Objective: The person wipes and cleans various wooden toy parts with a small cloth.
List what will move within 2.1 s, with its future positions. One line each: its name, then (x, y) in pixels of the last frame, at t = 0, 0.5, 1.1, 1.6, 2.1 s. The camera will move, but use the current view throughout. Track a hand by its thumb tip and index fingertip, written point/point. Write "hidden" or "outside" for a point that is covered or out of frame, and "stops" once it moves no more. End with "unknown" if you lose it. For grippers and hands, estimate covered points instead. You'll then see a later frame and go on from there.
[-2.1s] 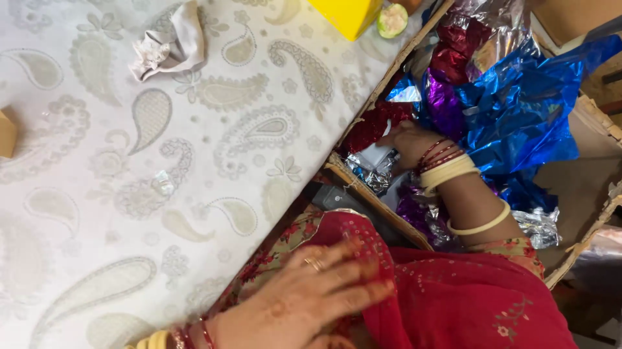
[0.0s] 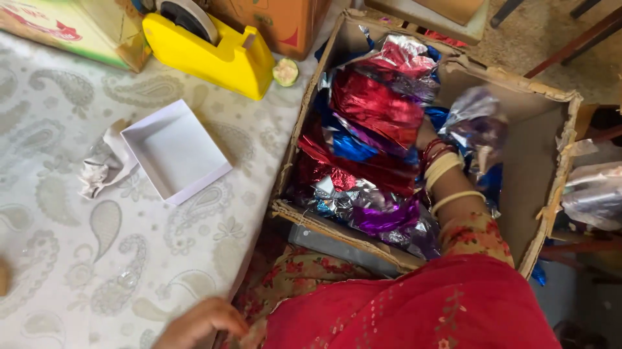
blue foil sheet: (466, 155) (495, 155) (448, 160) (437, 126) (437, 126)
red foil sheet: (377, 105) (362, 124) stops
silver and red foil sheet: (403, 58) (400, 73) (395, 66) (359, 65) (372, 59)
right hand: (398, 121)/(397, 113) (417, 94)/(412, 82) (449, 130)/(457, 126) (316, 110)/(320, 104) (340, 101)/(340, 91)

